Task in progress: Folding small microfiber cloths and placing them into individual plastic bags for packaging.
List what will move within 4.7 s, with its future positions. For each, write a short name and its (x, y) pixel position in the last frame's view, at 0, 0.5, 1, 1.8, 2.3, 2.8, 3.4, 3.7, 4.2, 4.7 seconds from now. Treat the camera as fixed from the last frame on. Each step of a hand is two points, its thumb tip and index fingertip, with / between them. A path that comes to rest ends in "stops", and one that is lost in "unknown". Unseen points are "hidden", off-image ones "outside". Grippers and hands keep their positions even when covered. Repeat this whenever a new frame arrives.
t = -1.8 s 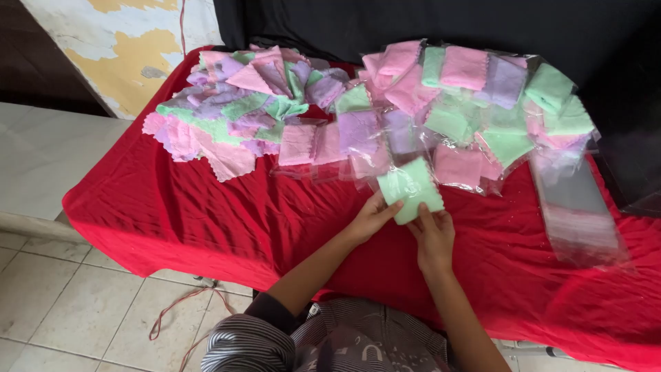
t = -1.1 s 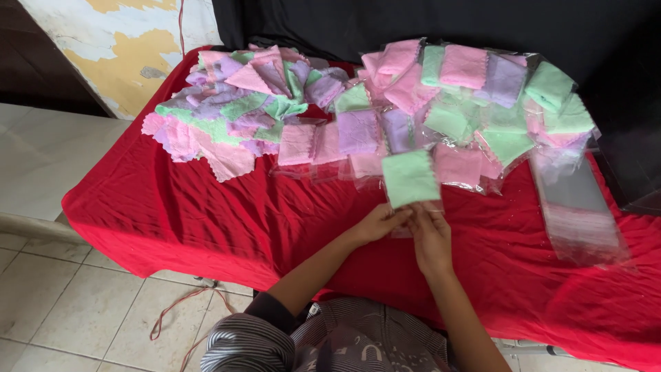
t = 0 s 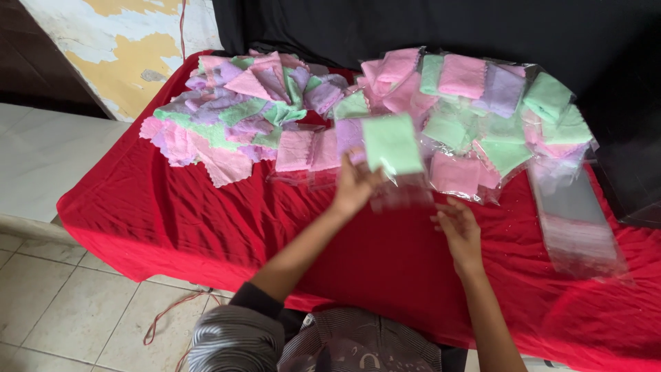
folded green cloth in clear bag: (393, 148) (394, 118) stops
green and lilac cloth: (328, 85) (328, 85) (320, 103) (328, 57) (395, 112) (423, 158) (425, 228) (425, 233) (421, 237) (419, 231)
left hand: (386, 168)/(362, 147) (341, 105)/(328, 111) (322, 103)/(310, 103) (312, 40)/(314, 22) (402, 86)/(410, 66) (409, 130)/(424, 117) (363, 241)/(378, 246) (415, 244)/(418, 233) (380, 218)/(368, 190) (358, 197)/(363, 192)
right hand: (441, 214)/(449, 198) (436, 237)/(436, 224) (436, 273)/(441, 256) (443, 276)/(445, 257) (422, 224)/(428, 208) (457, 178)/(462, 175) (485, 277)/(464, 267) (456, 248)/(449, 228) (468, 226)/(489, 207) (494, 202)/(498, 199)

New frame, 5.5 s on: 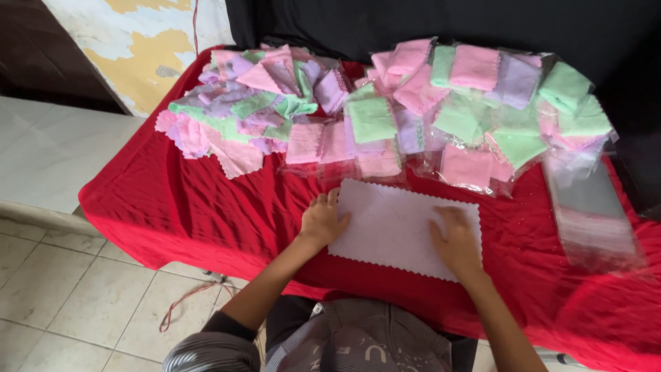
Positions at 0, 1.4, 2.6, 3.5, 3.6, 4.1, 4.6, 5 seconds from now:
green and lilac cloth: (403, 229) (428, 233) (425, 234) (406, 232) (406, 231) (405, 232) (412, 212) (412, 209)
left hand: (349, 218)/(338, 190) (387, 265)/(404, 195) (410, 235)/(409, 225) (395, 270)/(403, 212) (394, 271)/(404, 213) (381, 240)/(393, 236) (386, 218)/(387, 218) (403, 220)/(414, 204)
right hand: (430, 223)/(434, 208) (385, 236)/(401, 208) (447, 215)/(455, 191) (398, 240)/(409, 202) (397, 259)/(406, 212) (434, 248)/(421, 235) (427, 224)/(432, 230) (420, 209)/(430, 209)

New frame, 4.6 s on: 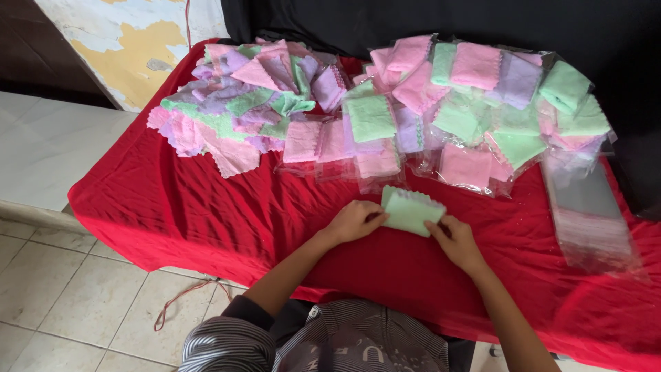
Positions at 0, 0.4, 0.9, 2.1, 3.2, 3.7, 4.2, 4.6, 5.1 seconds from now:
green and lilac cloth: (411, 212) (411, 209) (406, 209) (417, 222) (405, 220) (427, 229) (426, 219) (413, 216) (417, 210)
clear plastic bag: (589, 213) (589, 213) (589, 213) (589, 207) (405, 173) (393, 161) (404, 172) (415, 173) (417, 172)
left hand: (385, 218)/(386, 218) (402, 220)/(414, 204) (386, 222)/(400, 198) (408, 237)/(421, 220) (394, 181)/(395, 168) (394, 181)/(396, 167) (404, 194)/(407, 181) stops
right hand: (426, 225)/(431, 230) (419, 209)/(429, 209) (411, 227)/(409, 199) (572, 224)/(573, 234) (418, 221)/(435, 209) (436, 213)/(445, 200) (433, 203)/(454, 197) (418, 198)/(449, 199) (429, 205)/(460, 190)

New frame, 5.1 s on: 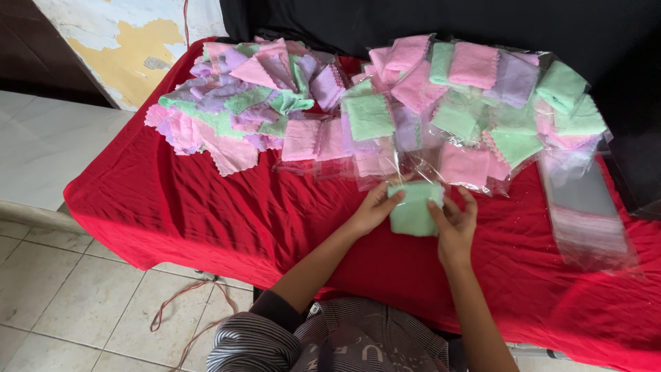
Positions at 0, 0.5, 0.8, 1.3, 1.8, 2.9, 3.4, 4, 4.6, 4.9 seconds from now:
green and lilac cloth: (416, 209) (419, 185) (419, 176) (401, 159) (406, 103) (403, 133) stops
clear plastic bag: (416, 170) (413, 167) (417, 171) (403, 169) (406, 113) (402, 142) stops
green and lilac cloth: (294, 102) (294, 102) (294, 102) (294, 102) (294, 102) (293, 100) (291, 56) (324, 56) (390, 157) (399, 169)
left hand: (405, 195)/(409, 176) (406, 194)/(413, 179) (412, 202)/(421, 193) (399, 182)/(406, 179) (393, 130)/(371, 103) (308, 119)/(309, 108) (293, 67)/(300, 55) (314, 29)/(323, 0) (414, 113)/(428, 86) (386, 125)/(394, 99)
right hand: (428, 204)/(458, 188) (430, 199)/(430, 192) (432, 195)/(425, 195) (445, 215)/(425, 198) (475, 227)/(467, 214) (472, 231)/(465, 218) (472, 231)/(466, 218) (472, 231)/(466, 219) (369, 210)/(402, 183) (419, 204)/(425, 196)

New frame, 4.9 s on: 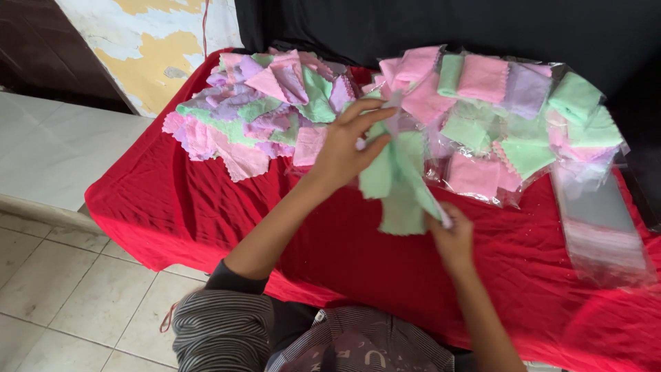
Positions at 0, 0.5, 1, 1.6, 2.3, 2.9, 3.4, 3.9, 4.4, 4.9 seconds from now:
folded green cloth in clear bag: (363, 117) (363, 117) (363, 117) (339, 102) (330, 108) stops
green and lilac cloth: (412, 148) (412, 148) (412, 148) (388, 118) (382, 115) stops
clear plastic bag: (404, 154) (404, 154) (404, 154) (388, 126) (382, 123) stops
green and lilac cloth: (401, 181) (425, 243) (418, 247) (417, 250) (422, 249) (424, 234) (420, 232) stops
left hand: (388, 137)/(395, 112) (347, 211)/(354, 176) (336, 207)/(344, 188) (394, 150)/(395, 128) (377, 201)/(358, 185) (373, 191)/(375, 189) (397, 232)/(395, 203) (415, 229)/(419, 203) (400, 238)/(408, 215) (352, 254)/(368, 231)
right hand: (423, 215)/(429, 207) (510, 243)/(507, 241) (481, 238)/(491, 240) (475, 242)/(489, 239) (481, 229)/(493, 225) (483, 222)/(487, 204) (437, 233)/(445, 212) (421, 221)/(427, 203) (422, 239)/(422, 218) (471, 284)/(468, 250)

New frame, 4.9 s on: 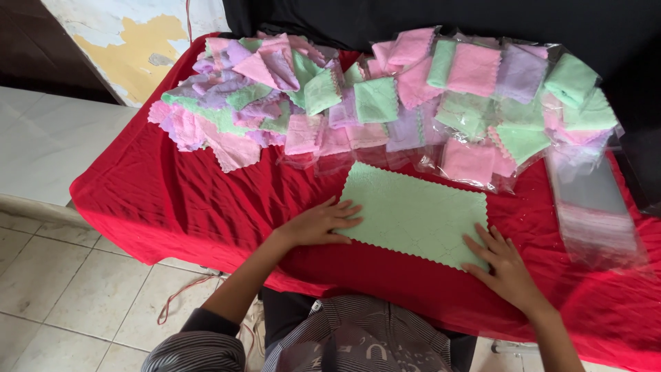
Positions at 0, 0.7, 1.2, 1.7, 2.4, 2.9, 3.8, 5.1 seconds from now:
green and lilac cloth: (413, 216) (418, 209) (417, 239) (411, 226) (409, 224) (410, 224) (426, 225) (429, 229)
left hand: (347, 242)/(363, 219) (350, 200)/(356, 194) (348, 173)/(351, 179) (390, 182)/(388, 182) (395, 236)/(401, 209) (353, 218)/(342, 191) (412, 222)/(416, 188) (377, 258)/(393, 178)
right hand: (466, 269)/(463, 236) (480, 241)/(483, 225) (505, 217)/(507, 207) (451, 202)/(468, 190) (415, 232)/(415, 212) (457, 235)/(467, 216) (415, 217)/(425, 199) (459, 214)/(483, 197)

